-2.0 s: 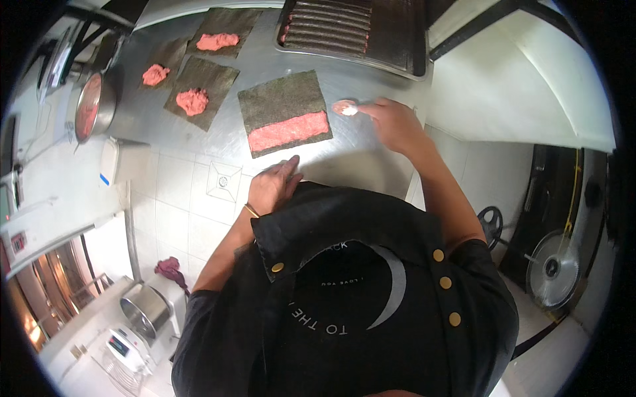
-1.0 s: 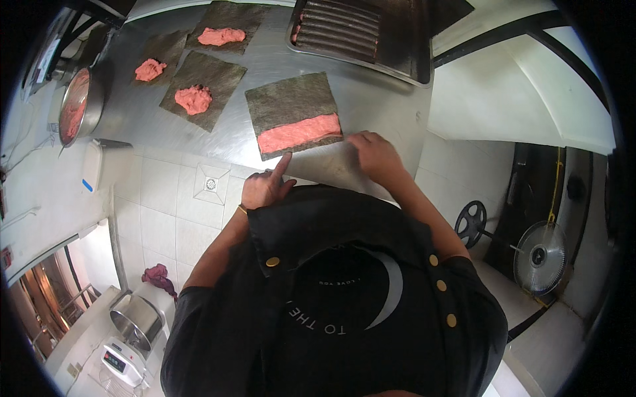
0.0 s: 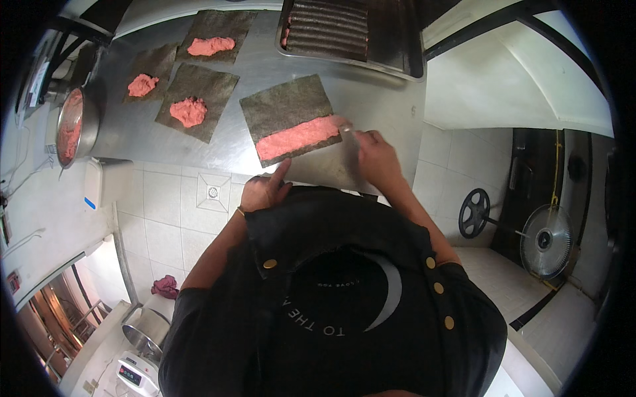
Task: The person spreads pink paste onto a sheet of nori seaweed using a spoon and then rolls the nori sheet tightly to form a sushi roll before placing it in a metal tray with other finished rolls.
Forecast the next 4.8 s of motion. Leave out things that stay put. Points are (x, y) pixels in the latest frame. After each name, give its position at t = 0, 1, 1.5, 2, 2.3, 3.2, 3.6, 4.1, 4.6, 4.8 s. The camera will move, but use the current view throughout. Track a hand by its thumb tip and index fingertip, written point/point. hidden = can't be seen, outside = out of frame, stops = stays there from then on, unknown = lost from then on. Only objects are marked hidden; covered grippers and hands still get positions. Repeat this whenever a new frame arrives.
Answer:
metal spoon: (350, 128) (335, 137) (313, 140) (351, 132) (301, 147) (333, 137) (335, 139) (334, 134) (355, 127) (361, 141)
left hand: (288, 186)/(286, 157) (272, 190)/(277, 162) (268, 190)/(276, 162) (271, 188)/(276, 161) (271, 186)/(274, 161) stops
right hand: (362, 148)/(354, 132) (347, 158)/(339, 139) (325, 157)/(317, 139) (357, 151)/(354, 136) (316, 165)/(308, 145) (346, 151)/(341, 144) (349, 154)/(345, 149) (349, 148)/(345, 142) (364, 144)/(363, 134) (371, 153)/(368, 146)

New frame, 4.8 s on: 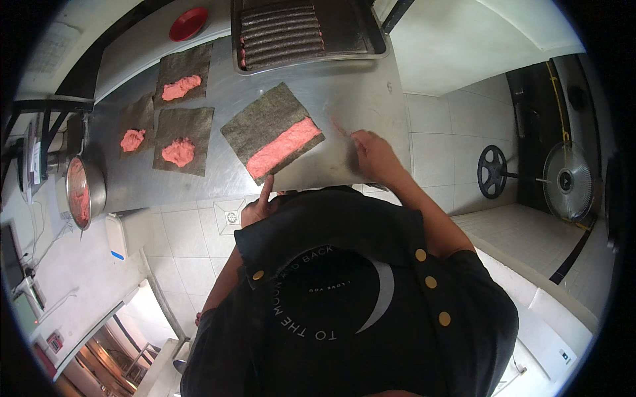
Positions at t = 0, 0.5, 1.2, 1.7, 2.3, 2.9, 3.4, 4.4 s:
metal spoon: (346, 134) (334, 140) (311, 149) (290, 150) (264, 135) (316, 109) (271, 144) (251, 124)
left hand: (279, 202)/(267, 175) (277, 203)/(270, 176) (276, 202)/(272, 176) (282, 202)/(277, 175) (238, 166)/(241, 149) (238, 161)/(240, 151) (239, 163)/(241, 148) (236, 159)/(240, 146)
right hand: (359, 143)/(355, 136) (345, 151)/(341, 145) (321, 167)/(313, 156) (311, 158)/(293, 148) (278, 113)/(267, 123) (335, 91)/(318, 97) (290, 132)/(275, 136) (269, 115)/(260, 118)

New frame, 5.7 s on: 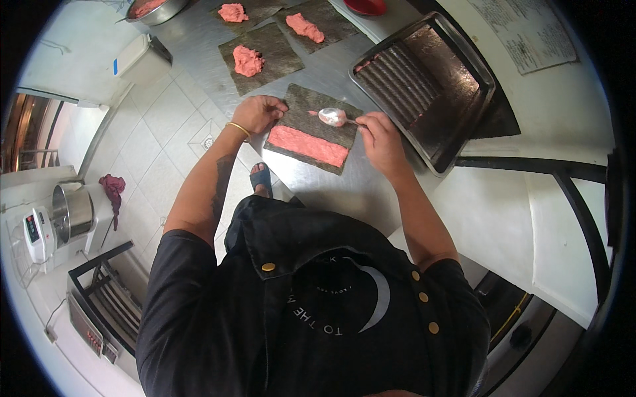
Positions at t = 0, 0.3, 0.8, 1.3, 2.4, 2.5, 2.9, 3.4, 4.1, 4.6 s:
metal spoon: (344, 119) (333, 125) (360, 126) (354, 128) (376, 131) (369, 124) (378, 151) (415, 169) (412, 178) (412, 178)
left hand: (281, 115)/(284, 110) (281, 113)/(284, 109) (281, 114)/(283, 109) (280, 114)/(283, 109) (280, 115)/(294, 102) (279, 115)/(293, 101) (281, 115)/(293, 101) (278, 102)/(278, 87) (297, 103)/(293, 87) (289, 117)/(287, 112)
right hand: (363, 128)/(359, 120) (350, 129)/(348, 125) (372, 129)/(373, 129) (369, 135)/(369, 130) (389, 141)/(382, 135) (386, 138)/(377, 130) (389, 159)/(382, 151) (403, 175)/(409, 171) (345, 122)/(355, 131) (340, 138)/(343, 146)

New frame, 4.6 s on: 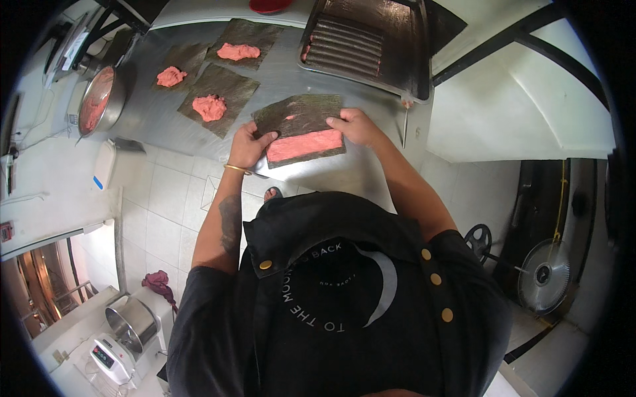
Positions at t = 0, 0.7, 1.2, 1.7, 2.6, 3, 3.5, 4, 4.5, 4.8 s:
nori sheet with a strip of pink paste: (302, 129) (310, 151) (312, 147) (314, 141) (318, 139) stops
left hand: (275, 132)/(270, 129) (281, 138)/(277, 125) (280, 179)/(281, 176) (285, 158)/(284, 156) (292, 145)/(291, 142) (294, 178)/(302, 156) (297, 172)/(305, 147) (302, 161)/(311, 144) (307, 163)/(317, 145) (311, 164)/(320, 149)
right hand: (328, 123)/(334, 128) (348, 164)/(356, 157) (322, 196)/(319, 189) (326, 169)/(328, 167) (297, 179)/(303, 154) (293, 178)/(305, 151) (304, 179)/(322, 150) (324, 168)/(324, 148) stops

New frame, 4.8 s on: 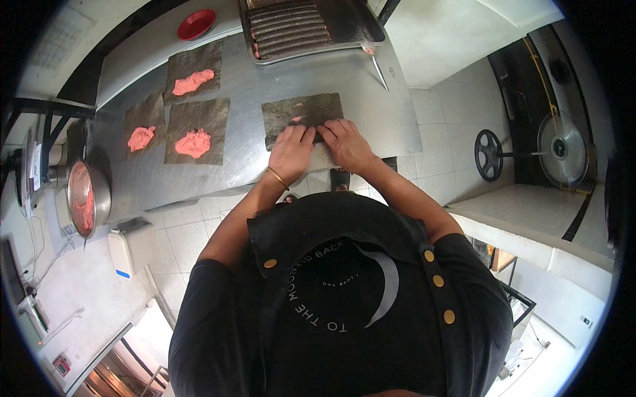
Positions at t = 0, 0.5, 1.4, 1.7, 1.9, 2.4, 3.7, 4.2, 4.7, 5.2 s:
left hand: (312, 148)/(313, 130) (297, 150)/(296, 134) (296, 143)/(300, 134) (290, 152)/(289, 137) (285, 155)/(283, 137) (307, 134)/(305, 132) (309, 150)/(312, 133) (291, 154)/(294, 135) (282, 157)/(283, 138) (279, 158)/(280, 139)
right hand: (329, 144)/(320, 127) (313, 149)/(309, 133) (326, 146)/(326, 135) (327, 148)/(323, 135) (328, 146)/(324, 133) (319, 141)/(317, 131) (328, 143)/(326, 134) (318, 149)/(315, 136) (348, 146)/(345, 131) (333, 148)/(327, 131)

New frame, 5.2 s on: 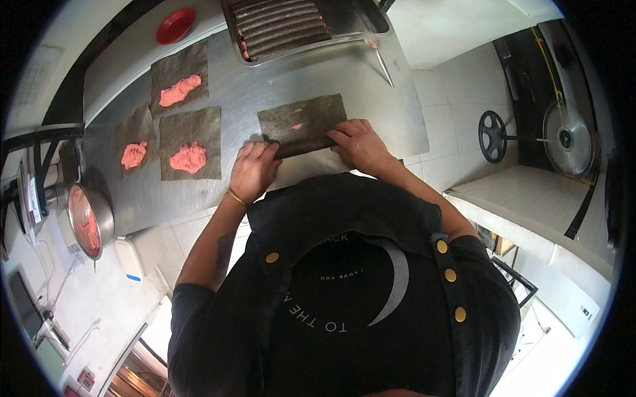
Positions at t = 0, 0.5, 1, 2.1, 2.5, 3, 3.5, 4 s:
left hand: (279, 165)/(279, 146) (308, 157)/(306, 143) (291, 160)/(290, 142) (304, 154)/(303, 135) (307, 154)/(305, 133) (310, 155)/(308, 136) (281, 166)/(281, 148) (285, 168)/(286, 149)
right hand: (336, 150)/(329, 134) (323, 153)/(318, 138) (344, 150)/(339, 135) (322, 150)/(318, 134) (323, 149)/(320, 137) (325, 151)/(321, 138) (342, 151)/(339, 134) (324, 155)/(320, 141)

